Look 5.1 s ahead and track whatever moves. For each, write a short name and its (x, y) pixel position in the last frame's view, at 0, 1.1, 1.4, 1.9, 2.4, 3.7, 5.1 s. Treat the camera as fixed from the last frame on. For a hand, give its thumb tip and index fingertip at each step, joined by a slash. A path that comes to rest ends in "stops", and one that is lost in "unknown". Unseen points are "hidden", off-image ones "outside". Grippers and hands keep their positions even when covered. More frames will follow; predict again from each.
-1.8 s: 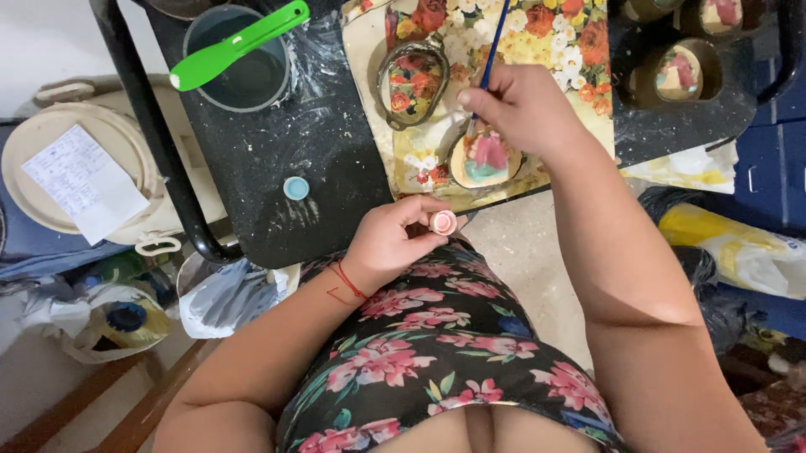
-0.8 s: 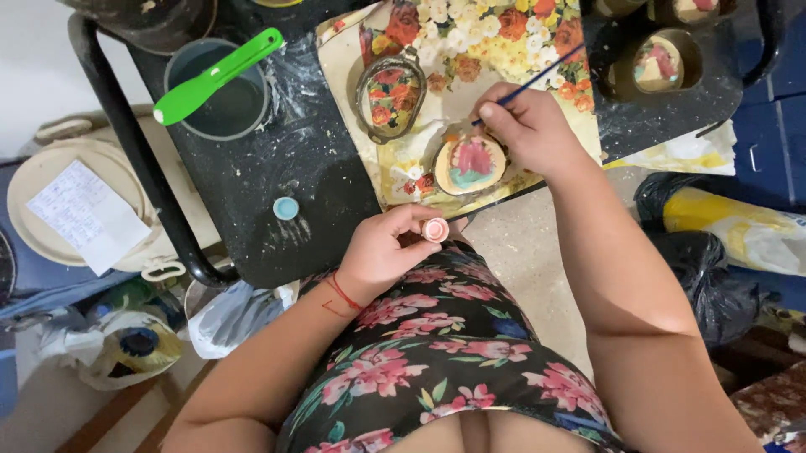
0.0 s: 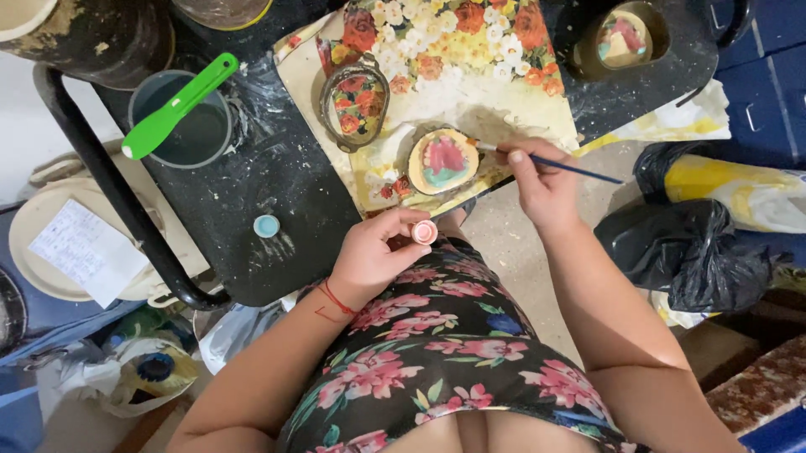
blue paintbrush: (542, 160) (525, 202) (517, 196) (494, 191) (548, 172) (435, 171) outside
small pink jar: (424, 232) (426, 238) (426, 239) (425, 238) (419, 236) (312, 187) (292, 218)
brass dental flask ring: (354, 103) (354, 103) (354, 103) (354, 103) (354, 103) (354, 103) (196, 439)
left hand: (427, 246)/(429, 213) (430, 251)/(432, 218) (429, 250)/(430, 217) (428, 249)/(429, 216) (423, 248)/(424, 216) (312, 195)/(307, 188) outside
right hand: (511, 149)/(501, 151) (472, 185)/(469, 191) (474, 175)/(474, 182) (452, 182)/(447, 185) (518, 161)/(504, 171) (380, 148)/(376, 116) outside

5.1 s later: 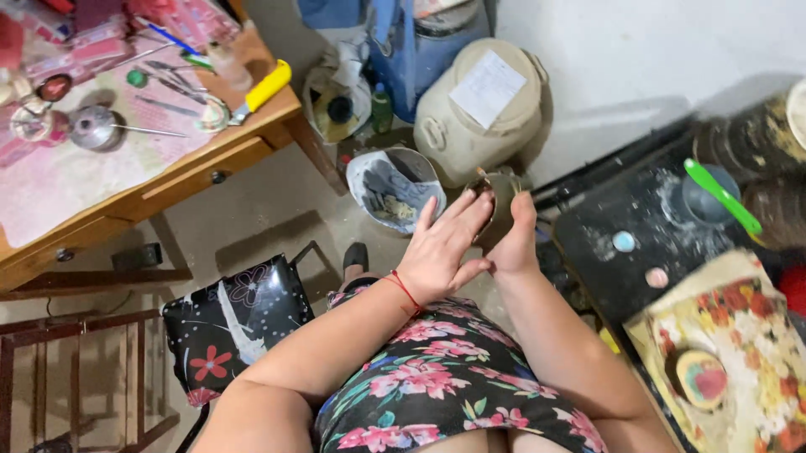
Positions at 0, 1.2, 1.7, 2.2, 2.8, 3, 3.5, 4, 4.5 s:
blue paintbrush: (486, 180) (399, 93) (457, 71) (446, 64) (453, 85) (447, 73) (442, 104) (396, 144) (422, 132)
brass dental flask ring: (495, 209) (392, 142) (408, 130) (413, 124) (408, 141) (393, 146) (400, 156) (374, 165) (362, 159)
left hand: (491, 268)/(487, 204) (370, 59)/(405, 76) (382, 58)/(416, 57) (427, 109)/(399, 53) (380, 79)/(389, 73) (356, 71)/(394, 81) (342, 60)/(402, 106) (328, 105)/(355, 126) (312, 95)/(343, 116)
right hand: (529, 191)/(483, 186) (354, 141)/(368, 63) (422, 59)/(421, 47) (418, 38)/(410, 42) (436, 71)/(427, 66) (427, 69)/(414, 42) (415, 93)/(407, 90) (381, 132)/(385, 128) (398, 110)/(407, 114)

